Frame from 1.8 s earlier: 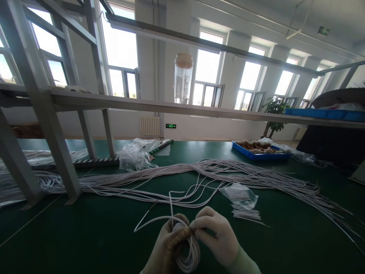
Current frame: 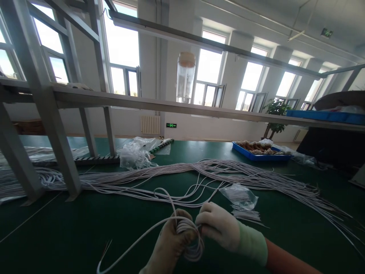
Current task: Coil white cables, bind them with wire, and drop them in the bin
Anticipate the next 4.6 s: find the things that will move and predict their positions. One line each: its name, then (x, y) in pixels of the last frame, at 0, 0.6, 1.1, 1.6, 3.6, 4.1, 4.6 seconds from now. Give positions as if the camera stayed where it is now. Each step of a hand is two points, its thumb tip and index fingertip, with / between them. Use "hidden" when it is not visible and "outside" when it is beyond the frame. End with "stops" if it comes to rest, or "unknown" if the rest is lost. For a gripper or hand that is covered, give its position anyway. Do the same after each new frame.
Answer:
white cable: (190, 237) (190, 237) (189, 232) (190, 235) outside hidden hidden
left hand: (200, 226)/(191, 221) (200, 227)/(192, 220) (200, 232)/(193, 223) (185, 214)/(185, 216) unknown
right hand: (202, 230)/(199, 227) (202, 229)/(198, 224) (197, 231)/(200, 234) (198, 217)/(193, 219) outside outside outside

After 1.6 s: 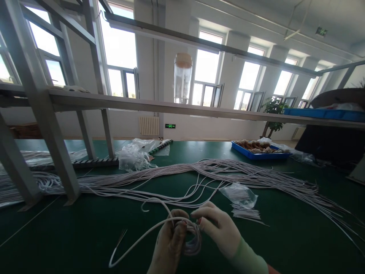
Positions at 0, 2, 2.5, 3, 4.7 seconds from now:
white cable: (190, 235) outside hidden hidden hidden
right hand: (198, 217)/(193, 219) outside outside outside (190, 257)/(189, 258)

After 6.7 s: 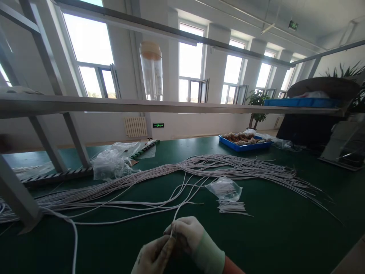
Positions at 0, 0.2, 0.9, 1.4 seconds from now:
white cable: (172, 232) (173, 235) (181, 242) (149, 251)
right hand: (171, 222)/(166, 234) (171, 223)/(165, 230) (186, 201)/(179, 210) (170, 242)/(170, 250)

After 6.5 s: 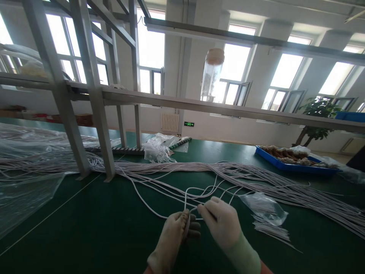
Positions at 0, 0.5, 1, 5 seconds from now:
white cable: (188, 221) (170, 214) (187, 225) (179, 222)
left hand: (193, 217)/(194, 218) (166, 199)/(172, 200) (191, 230)/(187, 219) (173, 204)/(176, 204)
right hand: (200, 206)/(201, 219) (209, 229)/(212, 243) (188, 212)/(188, 222) (194, 210)/(200, 215)

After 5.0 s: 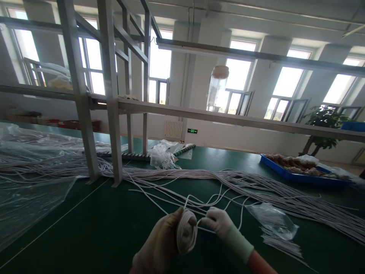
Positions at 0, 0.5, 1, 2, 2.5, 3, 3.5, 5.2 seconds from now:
white cable: (186, 231) (183, 225) (190, 235) (207, 245) (204, 241) (203, 245) (200, 247) (206, 251)
left hand: (181, 211)/(185, 211) (181, 220)/(181, 217) (191, 234)/(188, 216) (202, 232)/(203, 231) (197, 224)/(206, 236) (213, 228)/(208, 226) (202, 227)/(200, 226) (210, 241)/(202, 229)
right hand: (201, 219)/(207, 226) (183, 246)/(182, 252) (204, 233)/(205, 233) (214, 230)/(207, 226) (207, 243)/(206, 222) (203, 250)/(200, 236) (205, 251)/(208, 253) (290, 250)/(284, 249)

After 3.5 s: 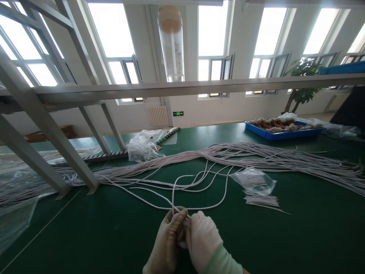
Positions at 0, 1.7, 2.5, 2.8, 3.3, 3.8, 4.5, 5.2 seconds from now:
white cable: (182, 228) (186, 233) (184, 239) (186, 240) (187, 242) (189, 237) (190, 239) (197, 240)
short white twist tie: hidden (263, 201) (199, 224) (198, 225) (189, 236) (184, 235) (193, 221) (199, 219)
left hand: (181, 212)/(181, 209) (187, 224)/(183, 212) (193, 241)/(185, 217) (193, 243)/(186, 219) (187, 221)/(192, 218) (184, 212)/(187, 213) (190, 217)/(194, 214) (200, 219)/(198, 219)
right hand: (189, 229)/(193, 230) (266, 205)/(262, 204) (208, 219)/(199, 223) (206, 221)/(197, 224) (201, 227)/(194, 222) (197, 245)/(190, 211) (201, 224)/(195, 214) (203, 217)/(200, 213)

